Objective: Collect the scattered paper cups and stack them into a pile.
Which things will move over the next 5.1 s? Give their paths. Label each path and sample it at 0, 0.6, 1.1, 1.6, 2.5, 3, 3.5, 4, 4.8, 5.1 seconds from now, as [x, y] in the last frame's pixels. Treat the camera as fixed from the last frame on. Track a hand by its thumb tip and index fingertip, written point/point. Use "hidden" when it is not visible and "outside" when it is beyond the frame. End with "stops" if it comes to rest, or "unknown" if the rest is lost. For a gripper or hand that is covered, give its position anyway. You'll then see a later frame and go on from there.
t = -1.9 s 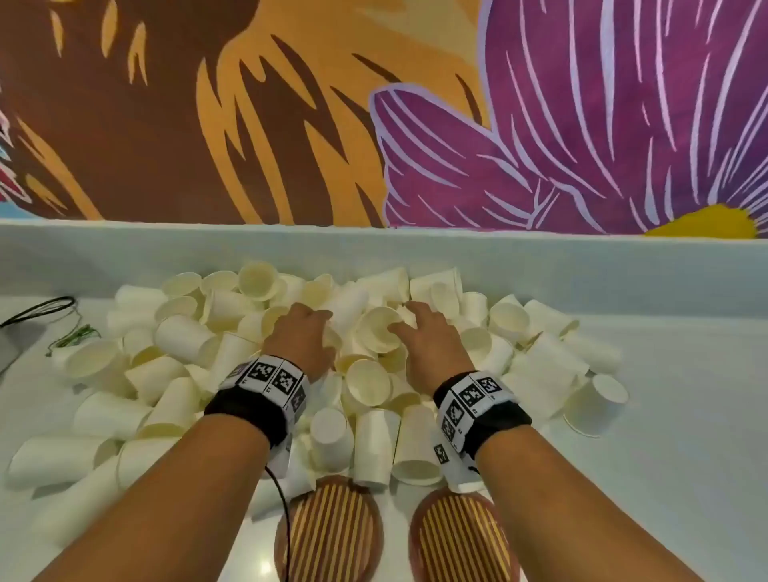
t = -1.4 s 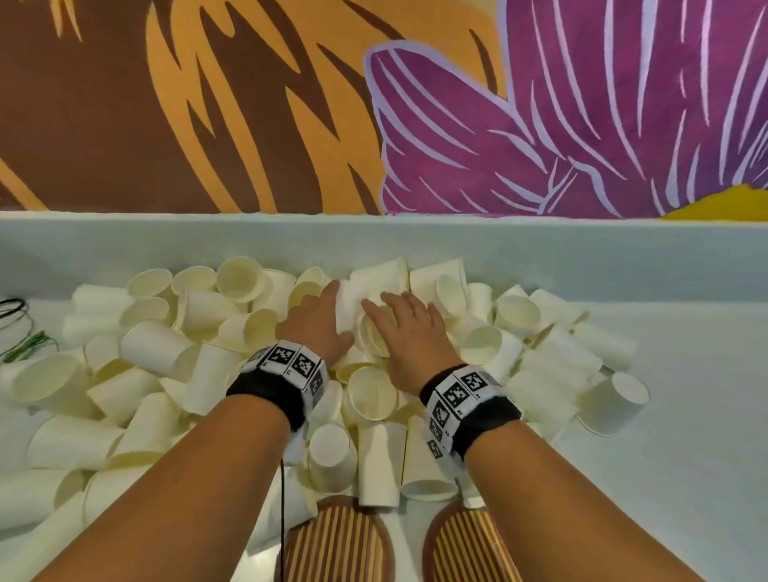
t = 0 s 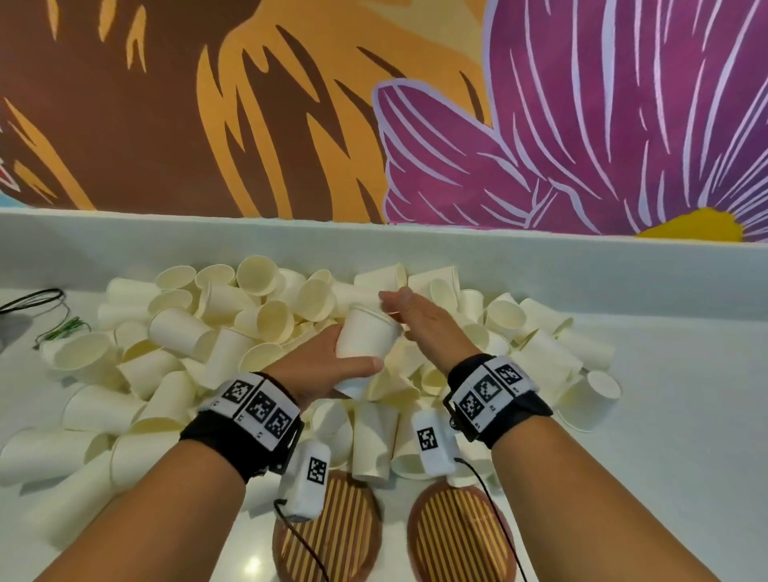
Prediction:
stack of white paper cups: [362, 346] [345, 347] [326, 360] [321, 399] [314, 400] [335, 409] [361, 393] [362, 399] [378, 448] [399, 471]
white paper cup: [369, 377] [369, 377] [374, 382] [371, 356] hidden hidden hidden hidden hidden hidden
white paper cup: [373, 440] [373, 440] [373, 440] [373, 440] [371, 445] [368, 347] hidden hidden hidden hidden
white paper cup: hidden hidden hidden hidden hidden hidden [398, 450] [423, 407] hidden hidden
white paper cup: hidden hidden hidden hidden hidden hidden hidden hidden [464, 472] [454, 457]
left hand: [387, 365]/[377, 337] [363, 384]/[331, 338] [344, 402]/[313, 359] [331, 442]/[295, 391] [326, 442]/[296, 391] [345, 446]/[316, 398] [379, 434]/[340, 385] [372, 443]/[338, 392] [386, 502]/[366, 438] [405, 526]/[382, 453]
right hand: [396, 288]/[378, 298] [424, 291]/[423, 293] [379, 375]/[386, 374] [391, 341]/[394, 346] [368, 427]/[366, 393] [391, 315]/[382, 312] [418, 423]/[411, 404] [445, 381]/[439, 373] [465, 414]/[448, 408] [471, 471]/[456, 427]

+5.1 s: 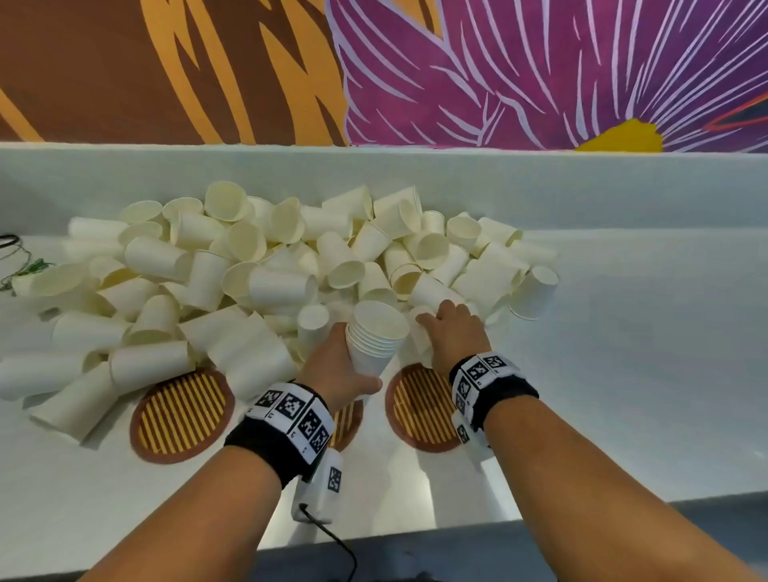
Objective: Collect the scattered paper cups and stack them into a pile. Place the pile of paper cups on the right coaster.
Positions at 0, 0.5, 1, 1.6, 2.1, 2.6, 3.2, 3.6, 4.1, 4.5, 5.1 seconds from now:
stack of white paper cups: [374, 338] [380, 357] [392, 354] [394, 359] [392, 352] [398, 349] [417, 381] [428, 388] [432, 383] [442, 372] [442, 373]
white paper cup: [421, 335] [412, 305] hidden hidden hidden hidden hidden hidden hidden hidden hidden
white paper cup: hidden hidden [461, 331] [453, 336] [419, 307] hidden hidden hidden hidden hidden hidden
left hand: [383, 381]/[359, 332] [383, 396]/[365, 349] [397, 400]/[377, 353] [397, 408]/[374, 360] [398, 395]/[373, 350] [403, 381]/[384, 328] [431, 398]/[414, 341] [418, 419]/[410, 376] [423, 418]/[412, 371] [433, 405]/[422, 363] [402, 346]/[410, 320]
right hand: [436, 347]/[422, 316] [444, 278]/[429, 271] [472, 350]/[462, 314] [451, 351]/[458, 318] [437, 289]/[443, 296] [422, 329]/[418, 298] [420, 431]/[419, 381] [429, 430]/[427, 375] [435, 425]/[430, 372] [446, 411]/[438, 361] [482, 324]/[467, 309]

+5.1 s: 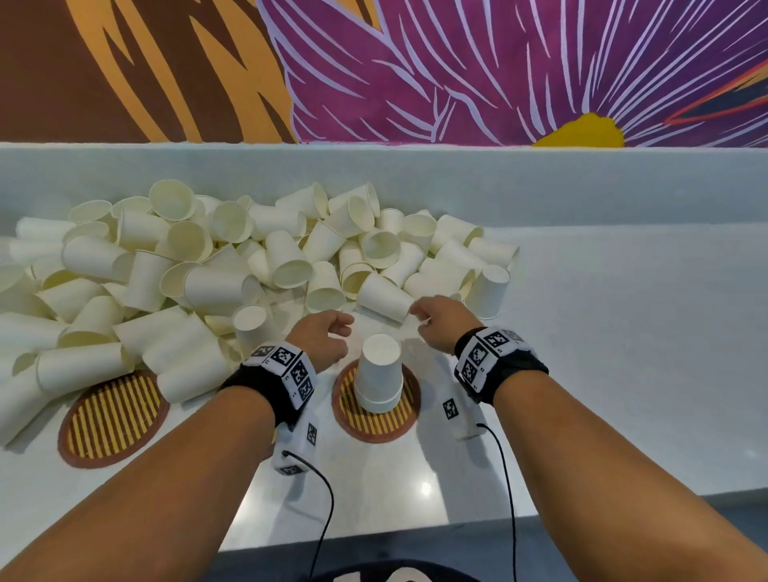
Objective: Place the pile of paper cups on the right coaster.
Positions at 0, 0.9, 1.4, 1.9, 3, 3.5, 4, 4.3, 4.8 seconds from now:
stack of white paper cups: [385, 298] [372, 295] [373, 314] [365, 287] [372, 285] [367, 291] [379, 287] [374, 278] [369, 281]
white paper cup: [426, 289] hidden hidden [417, 285] [391, 273] hidden hidden hidden hidden
white paper cup: hidden hidden hidden hidden hidden [415, 285] [393, 282] hidden hidden
white paper cup: [487, 290] [487, 290] [487, 290] [487, 290] [487, 290] [487, 290] [487, 290] [485, 283] [409, 296]
left hand: [340, 347]/[351, 320] [351, 315]/[346, 292] [373, 308]/[356, 288] [374, 303]/[347, 283] [376, 311]/[363, 280] [360, 319]/[343, 292] [384, 316]/[373, 279] [375, 306]/[361, 269] [369, 311]/[356, 279]
right hand: [424, 324]/[411, 309] [381, 304]/[373, 272] [374, 285]/[385, 286] [437, 300]/[422, 275] [414, 277]/[394, 266] [436, 271]/[428, 266] [407, 276]/[389, 255] [461, 272]/[467, 250] [419, 284]/[431, 269]

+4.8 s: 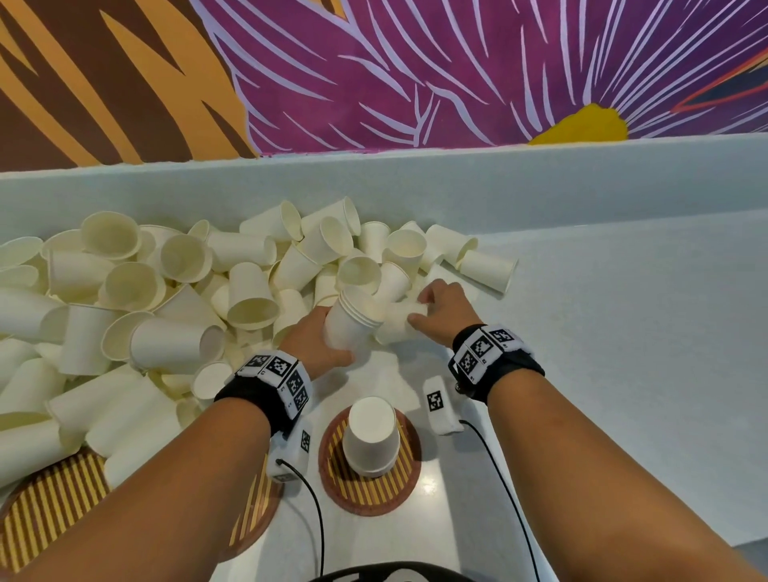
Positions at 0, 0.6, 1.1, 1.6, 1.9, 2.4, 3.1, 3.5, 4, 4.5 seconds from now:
stack of white paper cups: [353, 319] [348, 323] [354, 328] [360, 317] [363, 320] [366, 325] [376, 312] [373, 313] [362, 317] [336, 318]
white paper cup: [400, 323] [382, 329] [392, 294] hidden hidden hidden hidden hidden hidden hidden
white paper cup: [448, 287] [448, 287] [438, 293] [430, 298] [426, 301] [409, 268] hidden hidden hidden hidden
white paper cup: [487, 270] [487, 270] [487, 270] [487, 270] [487, 270] [487, 270] [487, 264] [461, 256] [381, 278] hidden
white paper cup: hidden hidden hidden hidden hidden hidden [394, 278] [394, 278] [385, 280] [376, 282]
left hand: [355, 356]/[338, 316] [348, 359]/[329, 319] [356, 366]/[343, 316] [362, 355]/[342, 318] [367, 358]/[351, 318] [369, 363]/[351, 324] [385, 353]/[364, 321] [379, 353]/[360, 324] [368, 351]/[351, 322] [340, 365]/[312, 332]
right hand: [410, 317]/[423, 297] [382, 342]/[392, 296] [409, 282]/[416, 289] [421, 290]/[404, 273] [436, 310]/[423, 286] [429, 247]/[431, 255] [483, 290]/[487, 275] [487, 262]/[483, 252] [396, 269]/[388, 259] [382, 295]/[366, 270]

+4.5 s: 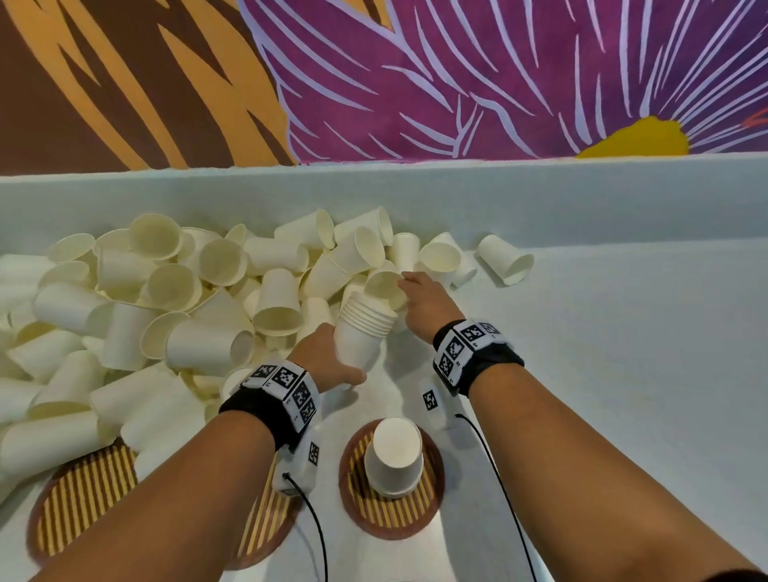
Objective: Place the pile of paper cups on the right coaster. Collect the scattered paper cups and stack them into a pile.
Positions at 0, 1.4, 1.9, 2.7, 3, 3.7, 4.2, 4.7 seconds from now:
stack of white paper cups: [364, 330] [370, 332] [359, 328] [250, 357] [202, 394] [233, 468] stops
white paper cup: hidden [421, 278] [378, 313] hidden hidden hidden hidden hidden
left hand: [366, 379]/[339, 342] [368, 384]/[342, 340] [366, 364]/[343, 317] [239, 388]/[211, 336] [175, 414]/[150, 363] [214, 507]/[202, 443] [219, 519]/[213, 452] [218, 520]/[212, 445]
right hand: [412, 310]/[397, 282] [456, 272]/[444, 246] [383, 304]/[373, 274] [270, 398]/[275, 309] [208, 460]/[240, 369] [200, 544]/[246, 471] [208, 541]/[247, 466] [219, 537]/[244, 460]

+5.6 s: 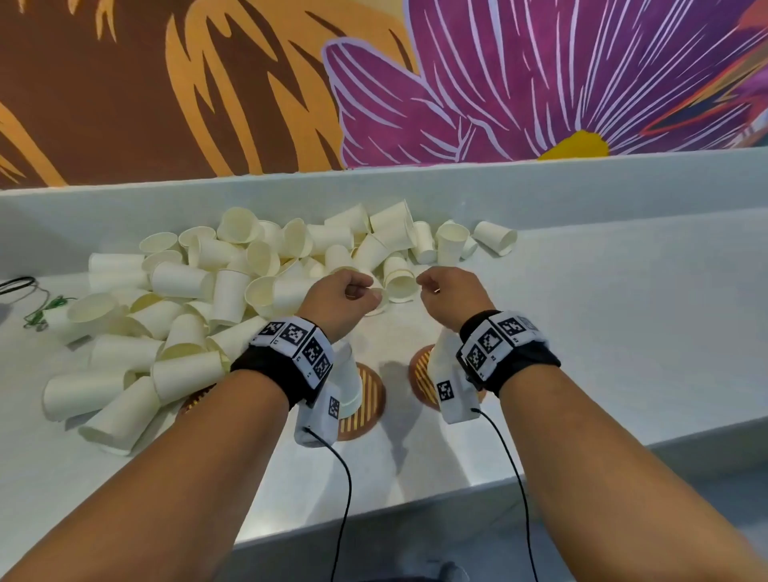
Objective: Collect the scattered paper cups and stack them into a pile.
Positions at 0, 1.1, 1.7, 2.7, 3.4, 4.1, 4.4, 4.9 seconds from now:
stack of white paper cups: [451, 242] [451, 242] [446, 247] [426, 255] [423, 255] [427, 250] [430, 245] [422, 248]
white paper cup: [467, 246] [467, 246] [467, 246] [467, 246] [440, 242] [443, 221] hidden hidden
white paper cup: [494, 238] [494, 238] [494, 238] [494, 238] [494, 238] [494, 238] [491, 229] [481, 230]
left hand: [378, 290]/[370, 281] [432, 234]/[427, 227] [435, 247]/[419, 229] [442, 255]/[415, 236] [437, 256]/[413, 236] [444, 256]/[417, 232] [452, 251]/[423, 238] [443, 257]/[414, 240]
right hand: [429, 285]/[419, 277] [501, 223]/[486, 226] [460, 245]/[454, 249] [459, 255]/[450, 233] [446, 251]/[447, 234] [456, 214]/[442, 206] [489, 235]/[485, 225] [479, 236]/[477, 228]

